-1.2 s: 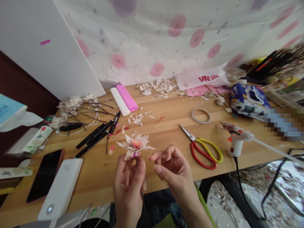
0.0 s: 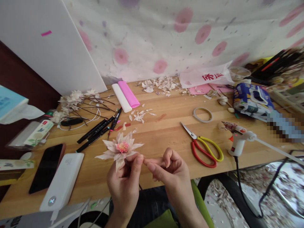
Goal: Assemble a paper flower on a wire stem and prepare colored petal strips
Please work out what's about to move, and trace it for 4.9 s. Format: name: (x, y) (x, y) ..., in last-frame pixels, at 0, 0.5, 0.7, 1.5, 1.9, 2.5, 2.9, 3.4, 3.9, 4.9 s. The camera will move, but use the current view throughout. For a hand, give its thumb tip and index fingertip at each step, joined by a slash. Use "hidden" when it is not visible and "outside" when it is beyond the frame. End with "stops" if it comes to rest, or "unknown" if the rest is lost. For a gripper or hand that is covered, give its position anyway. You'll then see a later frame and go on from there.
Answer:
pale pink paper flower on a wire stem: (121, 149) (131, 147) (130, 149) (142, 125) (132, 131) (136, 130) (135, 133) (139, 132) (139, 130) (163, 137)
white hot glue gun with red pattern: (239, 136) (239, 136) (239, 136) (239, 136) (239, 136) (239, 136) (239, 136) (239, 136) (239, 136) (229, 169)
left hand: (136, 153)/(135, 159) (154, 158)/(149, 160) (154, 158)/(150, 165) (126, 140)/(130, 155) (132, 137)/(137, 135) (134, 136)/(138, 135) (136, 142)/(141, 139) (148, 145)/(144, 140) (148, 141)/(143, 139) (167, 147)/(162, 147)
right hand: (150, 162)/(166, 166) (154, 164)/(173, 167) (153, 163)/(168, 167) (159, 165)/(156, 180) (156, 167)/(150, 178) (159, 165)/(152, 174) (155, 170)/(148, 164) (155, 171)/(149, 161) (191, 157)/(190, 163) (217, 171)/(206, 166)

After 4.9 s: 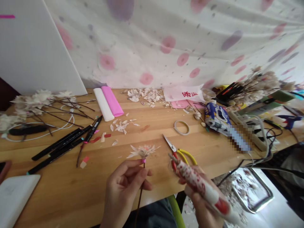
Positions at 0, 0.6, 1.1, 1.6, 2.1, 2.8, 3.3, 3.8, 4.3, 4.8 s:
pale pink paper flower on a wire stem: (143, 153) (149, 160) (148, 159) (149, 160) (149, 161) (134, 155) (139, 154) (143, 167) (145, 166) (140, 164)
white hot glue gun with red pattern: (202, 187) (187, 200) (187, 201) (187, 201) (186, 197) (210, 152) (210, 155) stops
left hand: (147, 166)/(142, 165) (152, 175)/(148, 176) (153, 175)/(148, 174) (149, 175)/(146, 173) (146, 176)/(145, 174) (138, 170)/(133, 168) (144, 170)/(137, 165) (144, 186)/(143, 178) (143, 184)/(143, 176) (138, 183)/(139, 176)
right hand: (192, 191)/(183, 183) (179, 223)/(177, 199) (176, 221)/(179, 200) (175, 221)/(178, 198) (172, 211)/(178, 197) (201, 150)/(201, 156) (199, 178)/(202, 186) (146, 190)/(139, 187) (160, 182)/(157, 190) (158, 177)/(157, 187)

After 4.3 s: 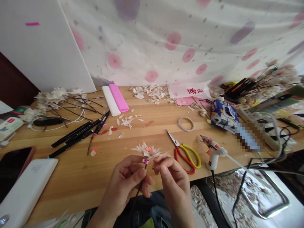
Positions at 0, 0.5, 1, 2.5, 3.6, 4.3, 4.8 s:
pale pink paper flower on a wire stem: (148, 153) (143, 151) (114, 141) (140, 156) (131, 143) (145, 136) (147, 137)
left hand: (146, 167)/(146, 162) (141, 166)/(143, 161) (115, 159)/(115, 149) (135, 172)/(138, 166) (135, 157)/(134, 155) (121, 146)/(121, 154) (108, 130)/(112, 129)
right hand: (162, 167)/(158, 173) (160, 163)/(159, 172) (162, 154)/(166, 153) (160, 151)/(156, 164) (142, 182)/(133, 188) (147, 169)/(142, 175) (151, 170)/(146, 178)

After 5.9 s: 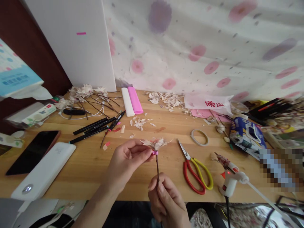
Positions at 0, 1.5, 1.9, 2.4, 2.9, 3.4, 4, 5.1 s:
pale pink paper flower on a wire stem: (155, 145) (148, 147) (149, 146) (149, 145) (149, 144) (149, 144) (150, 142) (148, 144)
small red paper strip: (153, 153) (145, 156) (146, 155) hidden hidden hidden (150, 153) (151, 150)
left hand: (156, 150)/(150, 145) (146, 155)/(136, 133) (147, 154)/(135, 132) (147, 149)/(135, 131) (149, 150)/(136, 133) (149, 150)/(136, 135) (150, 150)/(137, 136) (148, 149)/(134, 133)
right hand: (160, 181)/(151, 190) (153, 178)/(146, 183) (154, 176)/(147, 178) (156, 173)/(149, 167) (158, 172)/(154, 166) (158, 173)/(156, 166) (159, 171)/(154, 166) (161, 171)/(158, 165)

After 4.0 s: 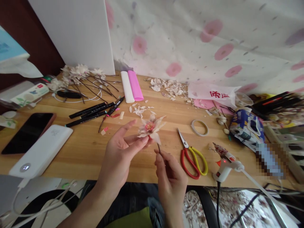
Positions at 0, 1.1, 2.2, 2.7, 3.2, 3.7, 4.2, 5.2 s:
pale pink paper flower on a wire stem: (151, 129) (148, 130) (146, 129) (147, 129) (149, 125) (150, 132) (155, 132) (158, 135)
small red paper strip: (150, 139) (152, 136) (150, 134) (150, 134) hidden hidden hidden (153, 150)
left hand: (151, 136)/(137, 121) (149, 135)/(134, 118) (148, 133)/(133, 119) (148, 134)/(133, 119) (149, 133)/(135, 118) (149, 137)/(135, 118) (155, 142)/(134, 114) (158, 145)/(137, 117)
right hand: (158, 157)/(153, 152) (160, 157)/(158, 151) (163, 154)/(159, 147) (161, 152)/(159, 147) (160, 150)/(156, 147) (154, 151)/(158, 139) (158, 144)/(156, 139) (158, 149)/(158, 145)

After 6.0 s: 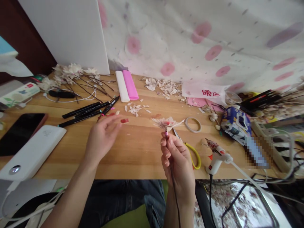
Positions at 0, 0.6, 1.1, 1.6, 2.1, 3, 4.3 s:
pale pink paper flower on a wire stem: (167, 125) (155, 129) (147, 127) (143, 131) (142, 131) (136, 129) (153, 123)
left hand: (126, 121)/(124, 116) (162, 138)/(163, 142) (154, 136)/(152, 137) (147, 151)/(151, 138) (147, 141)/(149, 145) (146, 132)/(146, 135) (124, 131)/(123, 164)
right hand: (167, 138)/(164, 136) (156, 142)/(156, 149) (151, 152)/(146, 156) (150, 154)/(147, 158) (146, 155)/(139, 167) (144, 153)/(141, 149) (148, 144)/(147, 147)

